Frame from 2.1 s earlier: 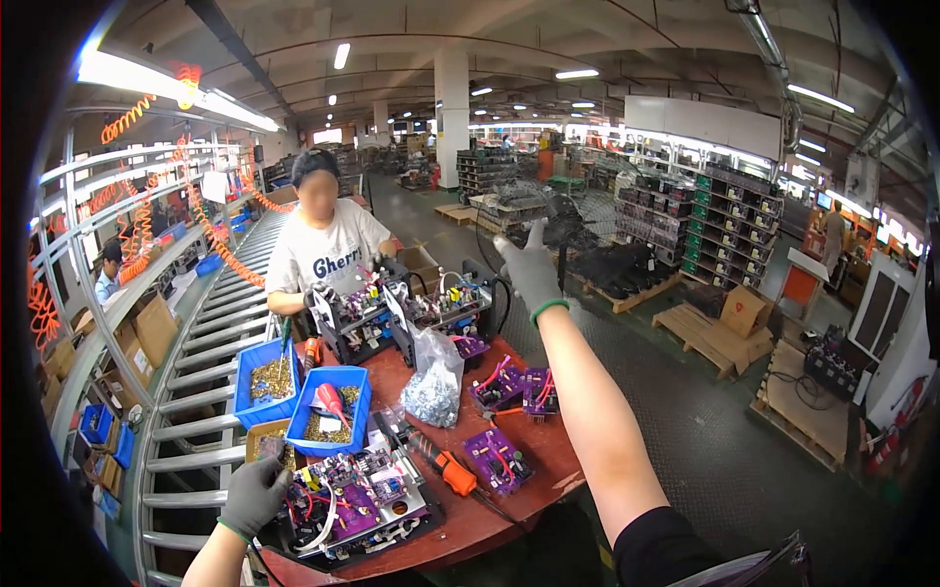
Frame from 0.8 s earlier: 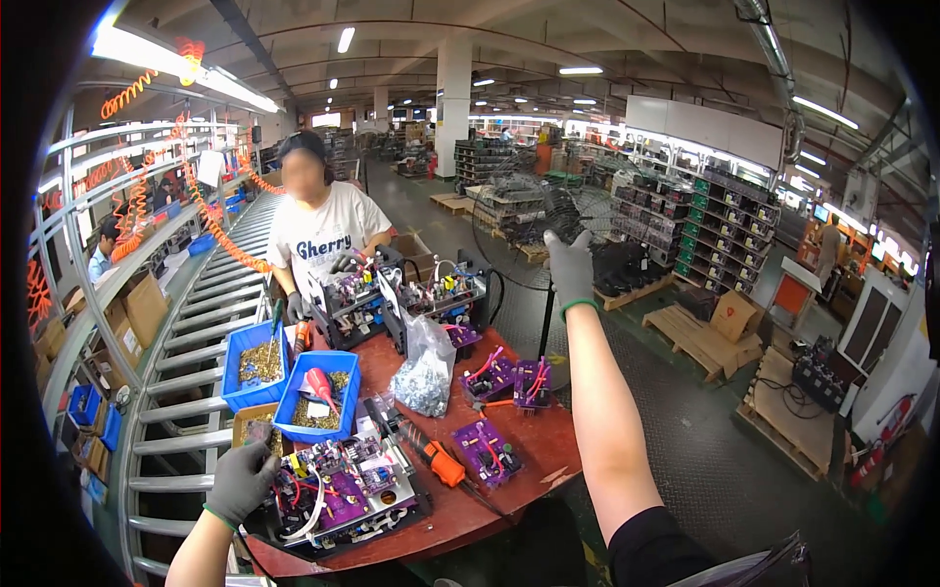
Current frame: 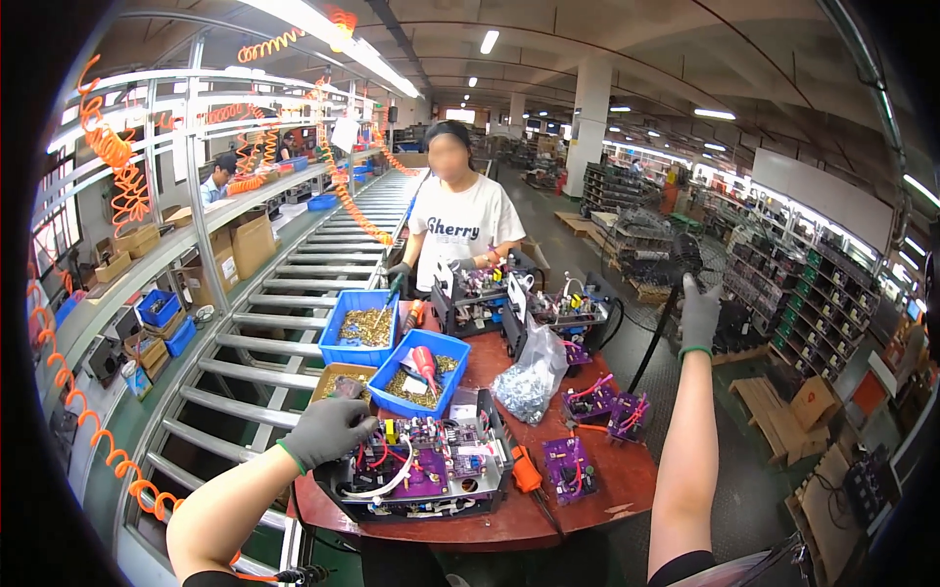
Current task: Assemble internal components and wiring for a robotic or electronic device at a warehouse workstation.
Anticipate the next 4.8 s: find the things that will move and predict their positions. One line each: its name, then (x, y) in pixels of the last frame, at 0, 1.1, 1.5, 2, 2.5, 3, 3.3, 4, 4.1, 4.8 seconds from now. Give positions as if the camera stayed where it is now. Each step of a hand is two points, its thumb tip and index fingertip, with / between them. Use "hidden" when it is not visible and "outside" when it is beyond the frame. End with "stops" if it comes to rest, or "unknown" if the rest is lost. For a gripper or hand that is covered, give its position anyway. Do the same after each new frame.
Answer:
red wire with purple sleeve: (380, 451) (383, 452) (367, 454) (363, 445) (358, 447) (365, 444) stops
left hand: (376, 423)/(360, 425) (378, 427)/(360, 423) (378, 431)/(368, 426) (373, 412)/(367, 410) (361, 427)/(366, 419) (328, 391)/(326, 379) (363, 440)/(360, 429) (358, 442)/(359, 426) stops
right hand: (685, 278)/(713, 292) (422, 471)/(429, 453) (377, 449)/(391, 439) (386, 440)/(400, 437) (379, 446)/(389, 438) (378, 451)/(385, 442) (376, 454)/(387, 442) (368, 451)/(378, 437) stops

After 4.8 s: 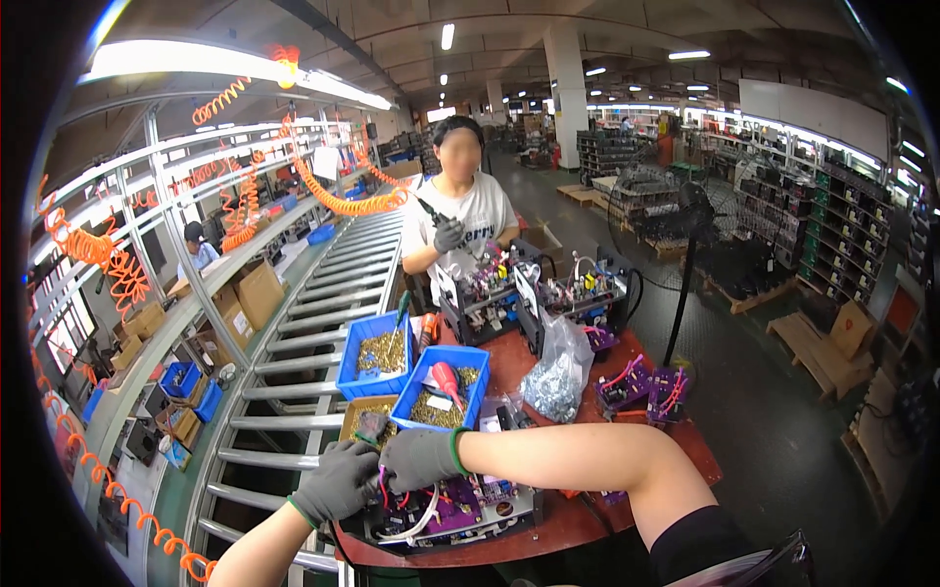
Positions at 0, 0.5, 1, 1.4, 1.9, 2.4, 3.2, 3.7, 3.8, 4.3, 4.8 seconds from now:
left hand: (383, 483)/(380, 467) (380, 478)/(376, 465) (381, 478)/(375, 466) (383, 482)/(374, 469) (381, 482)/(373, 468) (271, 369)/(232, 332) (401, 480)/(398, 447) (394, 464)/(349, 388) (403, 482)/(354, 385) (342, 395)/(301, 348) (440, 539)/(445, 463)
right hand: (395, 488)/(400, 470) (395, 486)/(403, 467) (395, 485)/(401, 467) (395, 487)/(401, 470) (393, 486)/(400, 469) (417, 358)/(431, 276) (479, 462)/(466, 445) (457, 462)/(434, 420) (429, 469)/(400, 419) (444, 329)/(458, 270) (415, 522)/(386, 499)

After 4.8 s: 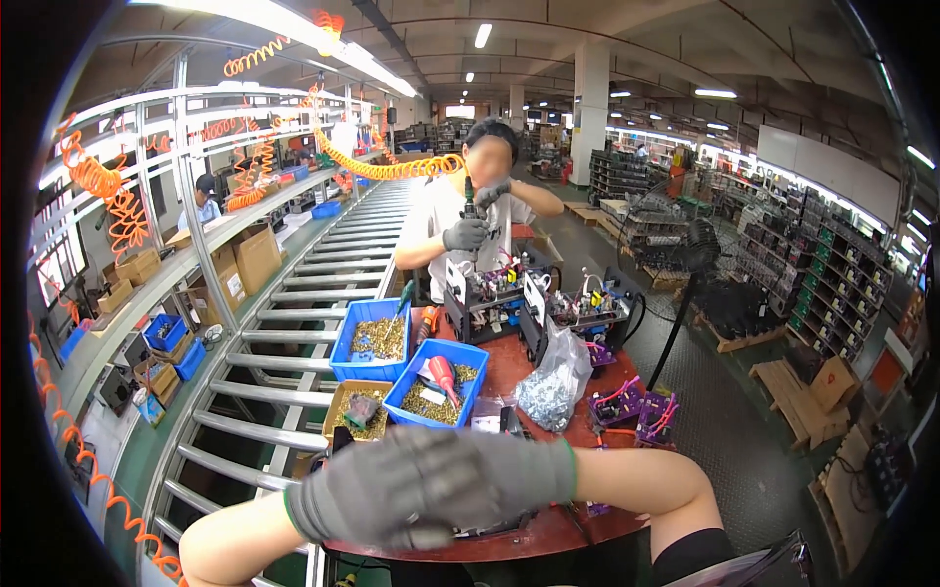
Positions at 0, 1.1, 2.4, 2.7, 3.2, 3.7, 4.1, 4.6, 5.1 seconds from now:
left hand: (447, 529)/(465, 453) (394, 470)/(395, 450) (407, 500)/(415, 471) (403, 491)/(410, 467) (403, 485)/(407, 460) (395, 473)/(391, 460) (393, 473)/(387, 465) (392, 470)/(387, 463) (391, 464)/(387, 459)
right hand: (422, 510)/(396, 484) (469, 464)/(457, 429) (469, 464)/(459, 435) (470, 459)/(463, 438) (471, 461)/(465, 440) (470, 450)/(469, 427) (623, 502)/(620, 517) (704, 502)/(695, 500) (684, 500)/(673, 497)

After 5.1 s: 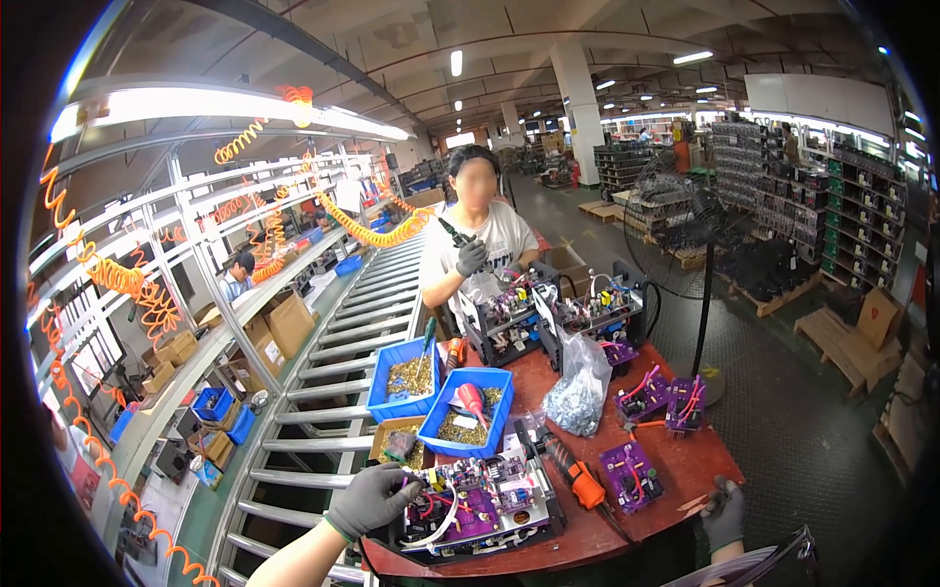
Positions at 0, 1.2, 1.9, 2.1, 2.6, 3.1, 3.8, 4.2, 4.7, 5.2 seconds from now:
right hand: (732, 482)/(720, 480) (717, 505)/(709, 491) (716, 499)/(702, 495) (753, 505)/(743, 502) (756, 573)/(751, 569) (702, 586)/outside (714, 553)/(715, 553) (781, 422)/(779, 423) (759, 496)/(759, 501) (717, 526)/(716, 528)

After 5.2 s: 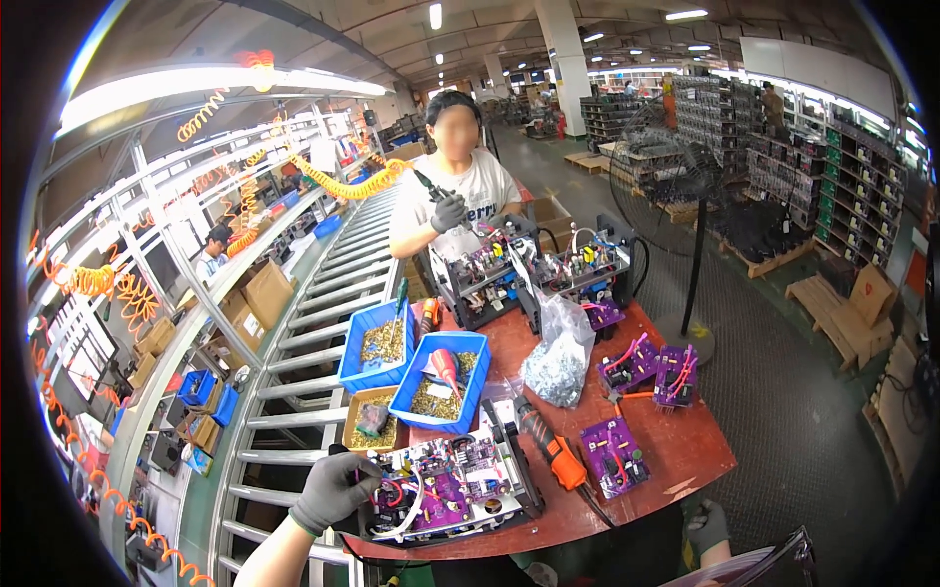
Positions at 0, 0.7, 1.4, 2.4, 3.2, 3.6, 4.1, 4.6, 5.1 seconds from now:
left hand: (377, 484)/(373, 479) (380, 478)/(378, 470) (380, 476)/(380, 468) (376, 482)/(376, 470) (368, 510)/(366, 496) (357, 482)/(353, 470) (363, 488)/(360, 477) (373, 489)/(371, 473) (350, 489)/(347, 484)
right hand: (706, 502)/(705, 504) (655, 527)/(645, 538) (719, 468)/(709, 484) (388, 489)/(408, 471) (396, 481)/(407, 467) (391, 482)/(399, 467) (387, 484)/(389, 472) (398, 479)/(410, 467) (381, 497)/(394, 485)

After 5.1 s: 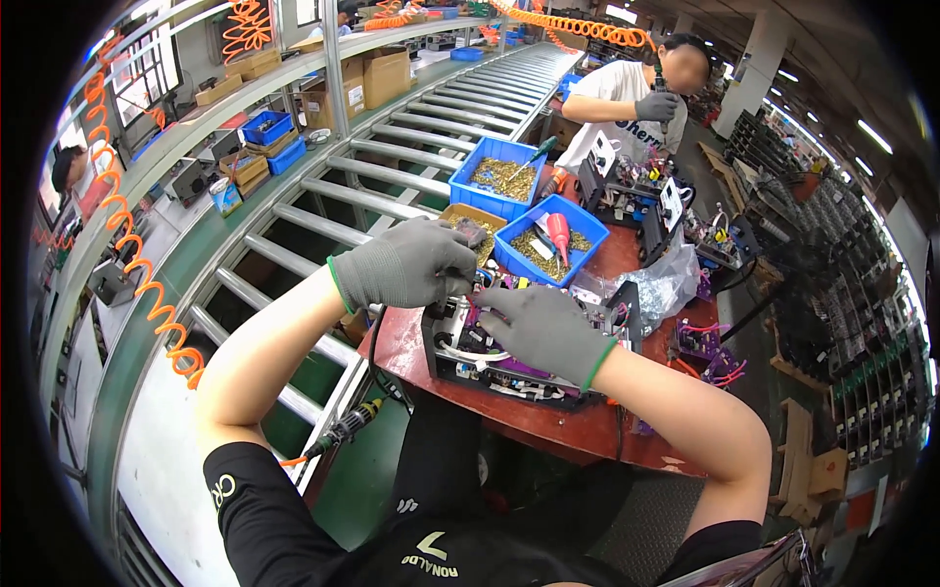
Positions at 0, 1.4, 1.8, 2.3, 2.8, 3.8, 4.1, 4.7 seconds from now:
left hand: (463, 291)/(459, 283) (432, 336)/(447, 321) (437, 333)/(450, 325) (443, 328)/(451, 318) (437, 328)/(446, 317) (446, 320)/(454, 309) (451, 325)/(456, 313) (449, 327)/(453, 312)
right hand: (488, 315)/(497, 310) (454, 332)/(458, 326) (454, 336)/(456, 330) (450, 329)/(456, 327) stops

